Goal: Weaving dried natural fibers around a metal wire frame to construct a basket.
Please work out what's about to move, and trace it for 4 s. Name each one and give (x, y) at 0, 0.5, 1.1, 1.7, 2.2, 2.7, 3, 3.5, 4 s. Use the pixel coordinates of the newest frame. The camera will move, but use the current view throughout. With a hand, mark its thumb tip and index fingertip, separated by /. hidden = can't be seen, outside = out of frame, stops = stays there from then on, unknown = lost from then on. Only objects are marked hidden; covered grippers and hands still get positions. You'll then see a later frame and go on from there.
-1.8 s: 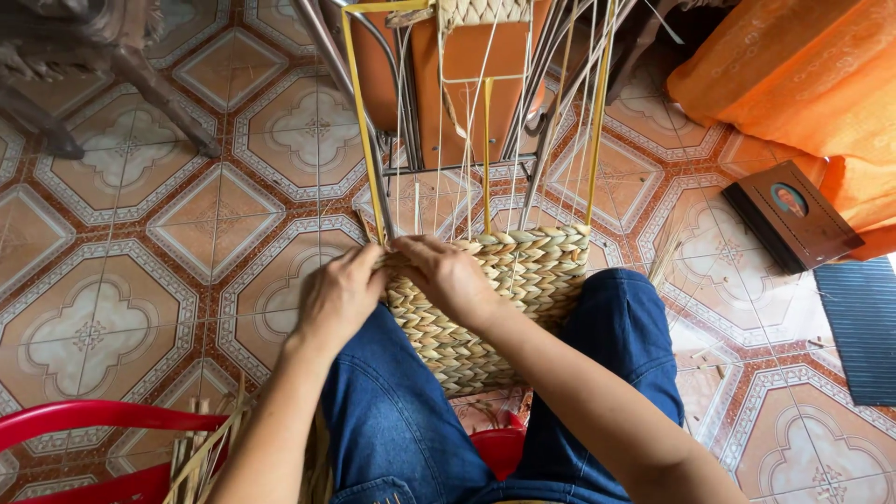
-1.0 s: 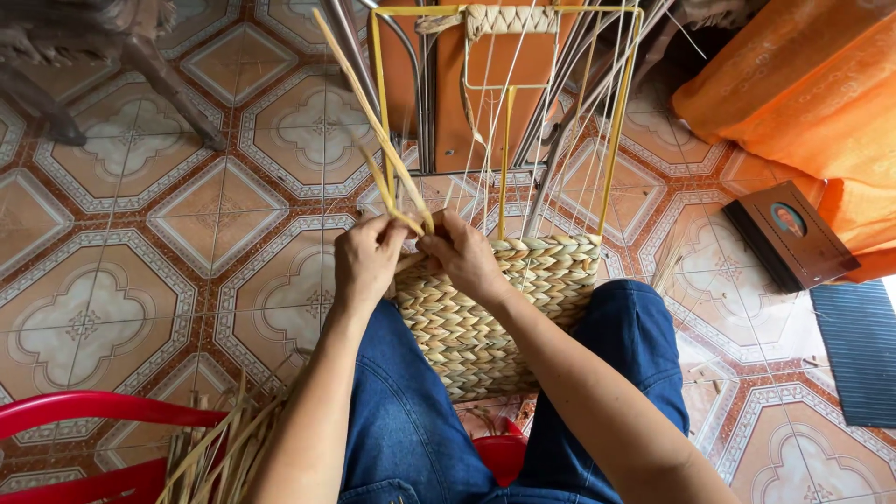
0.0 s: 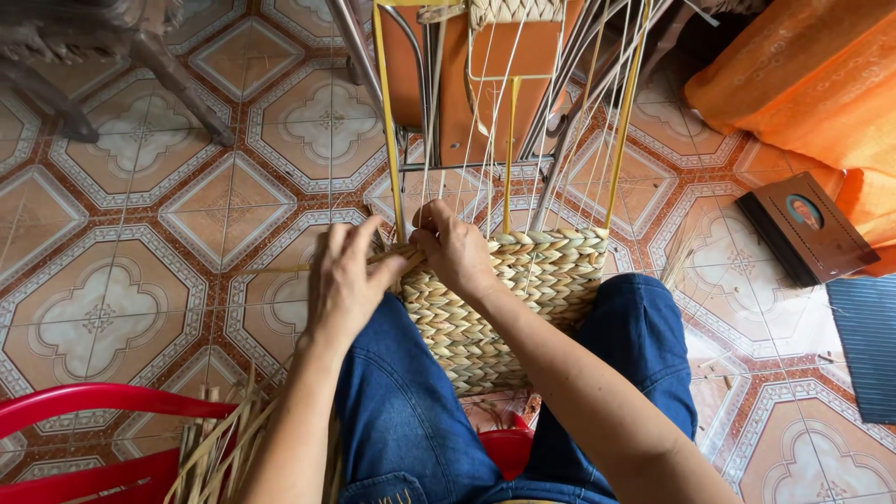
dried fiber strand: (392, 258) (369, 251) (378, 228) (356, 241) (374, 237) (279, 245) (265, 230) (259, 239) (357, 261)
dried fiber strand: (301, 267) (303, 273) (307, 284) (307, 284) (307, 284) (334, 267) (331, 312) (333, 298) hidden
left hand: (395, 259)/(382, 231) (361, 248)/(359, 241) (389, 226)/(377, 204) (330, 236)/(333, 223) (411, 306)/(415, 293) (404, 269)/(410, 273) (407, 265)/(403, 261) (392, 249)/(396, 259) (395, 238)/(398, 230)
right hand: (417, 229)/(423, 221) (394, 249)/(393, 234) (412, 226)/(418, 215) (423, 202)/(414, 192) (375, 242)/(385, 236) (363, 238)/(371, 230) (363, 240)/(367, 230) (361, 234)/(370, 232) (426, 230)/(420, 215)

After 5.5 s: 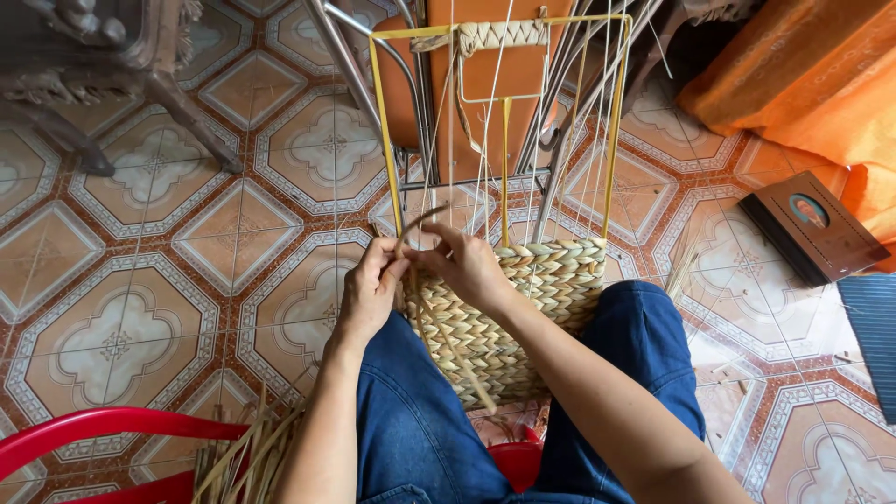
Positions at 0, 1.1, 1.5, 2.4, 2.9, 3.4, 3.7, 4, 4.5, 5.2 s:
partly woven basket on yellow wire frame: (507, 267) (502, 265) (499, 269) (497, 268) (492, 264) (483, 263) (484, 261) (485, 262) (492, 261) (498, 265)
dried fiber strand: (448, 343) (464, 344) (473, 259) (445, 263) (443, 269) (444, 279) (443, 282) (447, 284) (458, 283) (513, 309)
dried fiber strand: (423, 218) (470, 253) (439, 257) (440, 255) (447, 251) (445, 250) (444, 250) (446, 252) (451, 251) (459, 253)
long pale dried fiber strand: hidden hidden hidden hidden hidden hidden hidden (201, 488) (246, 398) (446, 313)
left hand: (403, 257)/(402, 251) (412, 242)/(413, 241) (428, 261)/(434, 249) (425, 250)/(433, 245) (387, 246)/(389, 237) (234, 324)/(228, 311) (236, 388)/(238, 383) (236, 403)/(241, 421) (252, 368)/(250, 369) (442, 319)/(444, 316)
right hand: (426, 253)/(423, 234) (447, 297)/(420, 276) (463, 255)/(458, 252) (459, 262)/(469, 249) (470, 260)/(480, 249) (485, 274)/(476, 254) (486, 274)/(475, 255) (489, 274)/(479, 256) (494, 272)/(485, 254) (475, 289)/(465, 287)

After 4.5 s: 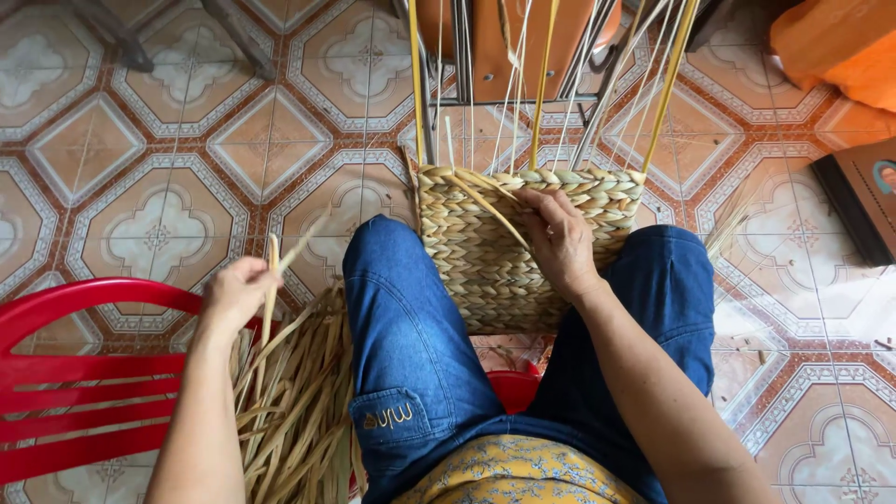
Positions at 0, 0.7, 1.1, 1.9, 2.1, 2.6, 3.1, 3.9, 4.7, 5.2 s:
dried fiber strand: (490, 209) (549, 227) (549, 227) (486, 191) hidden hidden hidden hidden hidden hidden
long pale dried fiber strand: (269, 301) (473, 243) (773, 153) (626, 215) (615, 201) (616, 184) (598, 207) (535, 244) (492, 223) (703, 197)
left hand: (277, 274)/(275, 275) (467, 247)/(469, 247) (270, 334)/(271, 331) (452, 181)/(449, 172) (447, 189)/(446, 180) (458, 167)/(448, 158) (463, 173)/(465, 175) (475, 168)/(477, 167) (477, 170)/(473, 167) (498, 189)/(496, 185)
right hand: (528, 213)/(522, 192) (506, 223)/(496, 220) outside (486, 186)/(490, 178) (471, 180)/(476, 170) (481, 198)/(496, 188) (492, 170)/(491, 164) (533, 191)/(540, 186) (501, 244)/(512, 233) (530, 183)/(534, 178)

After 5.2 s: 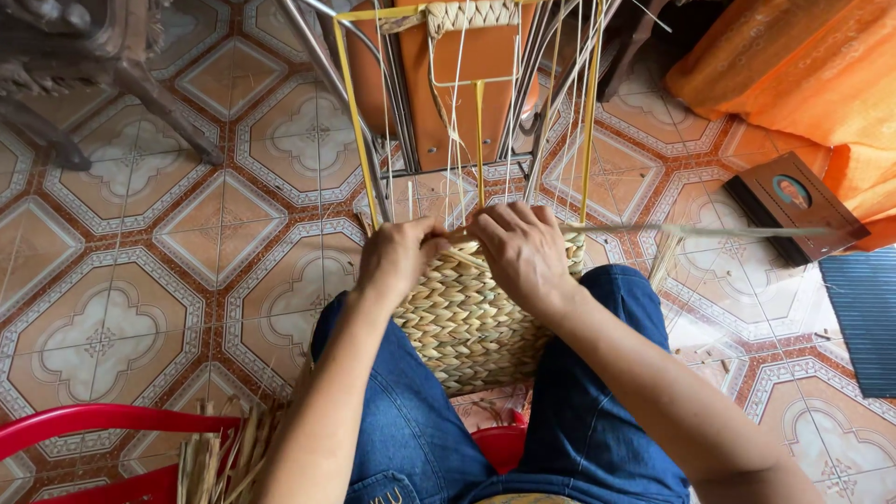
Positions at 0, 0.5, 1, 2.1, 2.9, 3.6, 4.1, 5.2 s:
long pale dried fiber strand: (630, 230) (515, 135) (580, 270) (600, 294) (526, 307) (494, 280) (633, 203) (480, 79)
left hand: (448, 244)/(446, 240) (435, 233)/(434, 231) (453, 233)/(458, 228) (454, 235)/(446, 232) (463, 230)/(463, 230) (465, 225)/(458, 215) (476, 236)/(469, 236) (479, 243)/(470, 244)
right hand: (474, 240)/(477, 235) (463, 235)/(462, 232) (476, 252)/(488, 238) (476, 236)/(478, 225) (477, 251)/(475, 244) (490, 254)/(501, 246) (503, 230)/(508, 226) (481, 215)/(487, 208)

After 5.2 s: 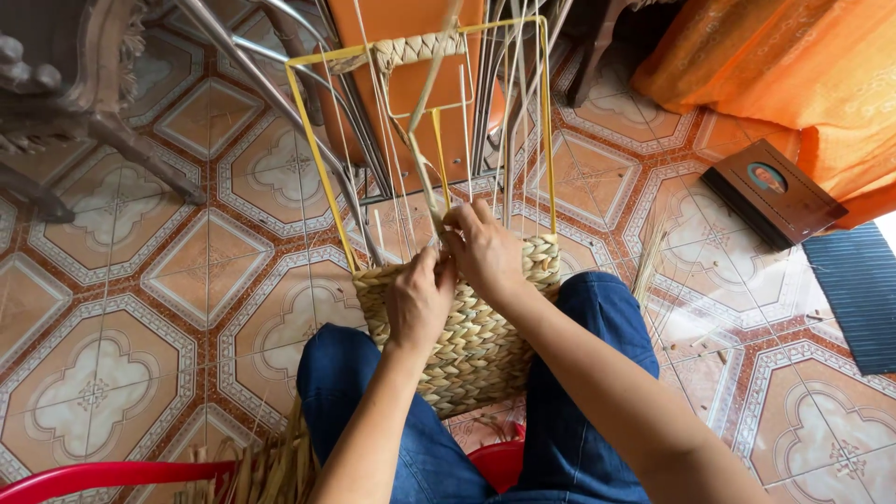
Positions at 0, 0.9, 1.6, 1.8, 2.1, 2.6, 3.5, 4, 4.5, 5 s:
long pale dried fiber strand: (427, 98) (460, 177) (602, 243) (561, 252) (577, 249) (596, 253) (605, 312) (531, 316) (524, 305) (515, 299)
left hand: (447, 257)/(439, 259) (438, 240)/(438, 237) (437, 245)/(438, 238) (415, 252)/(418, 235) (444, 269)/(466, 244) (456, 239)/(455, 234) (457, 247)/(462, 242) (465, 238)/(473, 236) (404, 262)/(392, 231) (256, 500)/(234, 498)
right hand: (446, 230)/(451, 222) (454, 212)/(461, 185) (536, 248)/(515, 252) (534, 246)/(508, 253) (479, 272)/(473, 270) (517, 214)/(506, 196) (484, 231)/(477, 215) (486, 244)/(489, 229) (494, 246)/(496, 240) (495, 244)/(492, 234)

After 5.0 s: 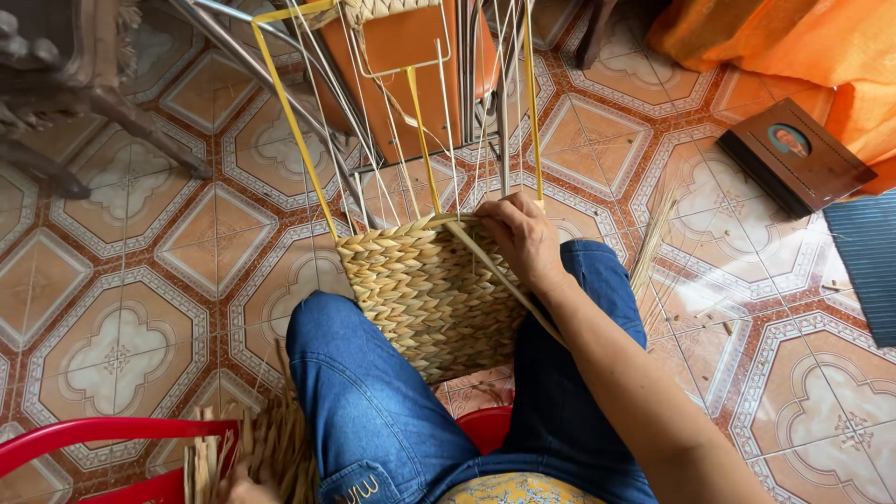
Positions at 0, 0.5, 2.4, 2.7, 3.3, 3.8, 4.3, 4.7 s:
long pale dried fiber strand: (504, 277) (507, 280) (533, 311) (533, 312) (538, 319) (524, 300) (518, 121) (475, 99)
long dried fiber strand: hidden (257, 455) (768, 132) (720, 161) (615, 226) (595, 218) (609, 243) (609, 247)
thin dried fiber strand: hidden hidden (367, 366) (435, 354) stops
left hand: (265, 466)/(244, 464) (237, 446)/(229, 447) (450, 328)/(445, 317) (458, 228)/(451, 211) (460, 236)/(454, 229) (457, 204)/(445, 196) (468, 211)/(463, 217) (458, 211)/(458, 210)
right hand: (485, 222)/(482, 211) (489, 221)/(485, 211) outside outside (474, 217)/(473, 200) (490, 232)/(497, 224) (489, 203)/(491, 193) (475, 221)/(473, 201)

